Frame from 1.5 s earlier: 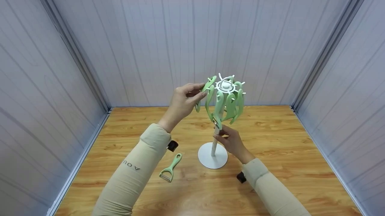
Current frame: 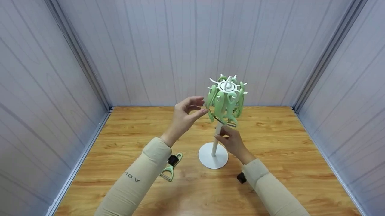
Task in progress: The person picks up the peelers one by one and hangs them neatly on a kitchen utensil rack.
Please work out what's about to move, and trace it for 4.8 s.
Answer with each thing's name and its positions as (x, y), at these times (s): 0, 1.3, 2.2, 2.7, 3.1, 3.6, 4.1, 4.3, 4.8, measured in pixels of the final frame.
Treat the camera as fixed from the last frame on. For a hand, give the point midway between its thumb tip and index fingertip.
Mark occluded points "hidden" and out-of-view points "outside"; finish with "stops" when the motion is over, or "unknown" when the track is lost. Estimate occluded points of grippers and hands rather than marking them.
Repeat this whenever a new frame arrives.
light green peeler: (171, 167) (171, 167) (171, 167) (172, 166) (173, 166) (173, 165) (175, 157) (176, 150) (179, 131)
left hand: (203, 104) (184, 137) (177, 156) (175, 160) (175, 166) (172, 168) (174, 158) (175, 149) (179, 130)

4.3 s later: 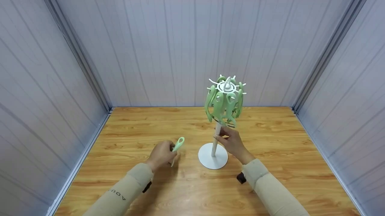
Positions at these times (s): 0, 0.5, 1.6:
light green peeler: (176, 150) (179, 131) (187, 101)
left hand: (175, 150) (178, 130) (186, 101)

